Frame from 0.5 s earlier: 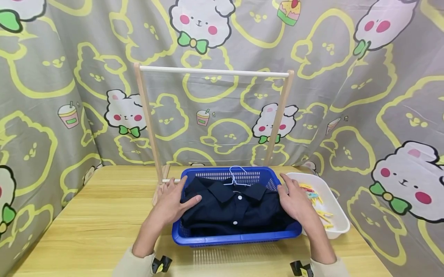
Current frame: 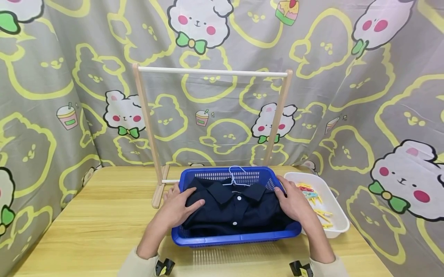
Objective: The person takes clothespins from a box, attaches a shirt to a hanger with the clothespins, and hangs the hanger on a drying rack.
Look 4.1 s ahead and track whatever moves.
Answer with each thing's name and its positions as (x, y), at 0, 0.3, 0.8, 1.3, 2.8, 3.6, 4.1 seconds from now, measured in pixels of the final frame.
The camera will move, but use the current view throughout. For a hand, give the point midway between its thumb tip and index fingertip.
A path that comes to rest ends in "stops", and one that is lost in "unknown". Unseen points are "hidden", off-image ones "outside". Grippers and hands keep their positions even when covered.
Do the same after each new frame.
navy collared shirt: (236, 209) (236, 209) (235, 210) (235, 210) (236, 202) (236, 200) (235, 198)
light blue wire hanger: (233, 179) (233, 179) (233, 180) (233, 179) (235, 157) (237, 152) (235, 150)
left hand: (199, 195) (199, 197) (196, 199) (196, 199) (189, 190) (188, 182) (186, 180)
right hand: (278, 183) (275, 188) (275, 197) (278, 197) (281, 180) (283, 178) (281, 175)

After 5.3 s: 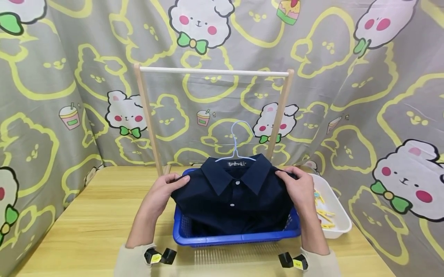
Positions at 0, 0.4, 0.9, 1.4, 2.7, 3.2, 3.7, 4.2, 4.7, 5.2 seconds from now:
light blue wire hanger: (236, 148) (236, 147) (236, 147) (238, 144) (240, 144) (242, 143) (241, 148) (240, 148) (237, 145) (231, 140)
right hand: (279, 172) (279, 172) (280, 171) (281, 171) (293, 171) (293, 170) (293, 170) (294, 167) (301, 162) (309, 164)

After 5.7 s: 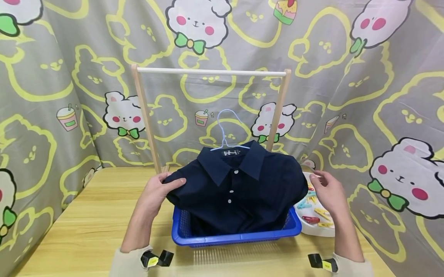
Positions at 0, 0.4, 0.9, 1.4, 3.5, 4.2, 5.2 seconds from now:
red clothespin: (311, 219) (311, 219) (311, 219) (311, 219) (311, 218) (311, 207) (312, 192)
right hand: (315, 174) (312, 180) (307, 197) (306, 210) (309, 217) (308, 205) (317, 185)

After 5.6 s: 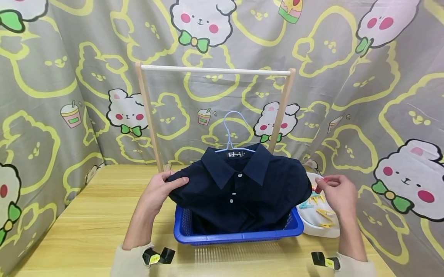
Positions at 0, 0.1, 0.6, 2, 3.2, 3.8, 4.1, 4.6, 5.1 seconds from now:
light blue wire hanger: (230, 141) (230, 141) (230, 141) (229, 141) (229, 141) (229, 137) (228, 132) stops
red clothespin: (319, 187) (320, 185) (317, 180) (293, 159) (250, 146) (227, 148) (215, 151) (206, 150) (199, 149)
right hand: (325, 180) (325, 178) (324, 173) (298, 151) (252, 136) (228, 140) (216, 144) (203, 145) (194, 142)

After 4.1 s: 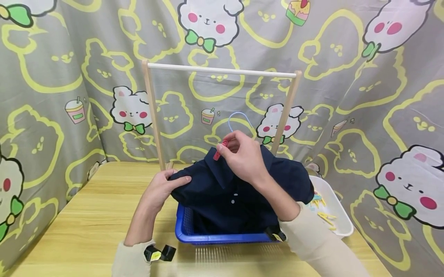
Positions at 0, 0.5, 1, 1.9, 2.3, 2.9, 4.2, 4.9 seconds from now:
light blue wire hanger: (232, 132) (232, 132) (233, 132) (233, 134) (233, 136) (234, 137) (234, 142) (234, 142)
red clothespin: (220, 151) (211, 150) (204, 149) (203, 150) (203, 152) (203, 153) (202, 156) (202, 157)
right hand: (221, 144) (208, 145) (199, 141) (200, 143) (200, 146) (201, 148) (197, 152) (196, 153)

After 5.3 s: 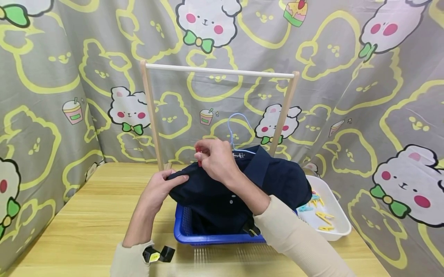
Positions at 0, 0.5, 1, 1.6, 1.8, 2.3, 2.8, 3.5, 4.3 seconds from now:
right hand: (193, 152) (193, 151) (192, 151) (192, 151) (193, 150) (195, 148) (202, 145) (213, 143) (226, 141)

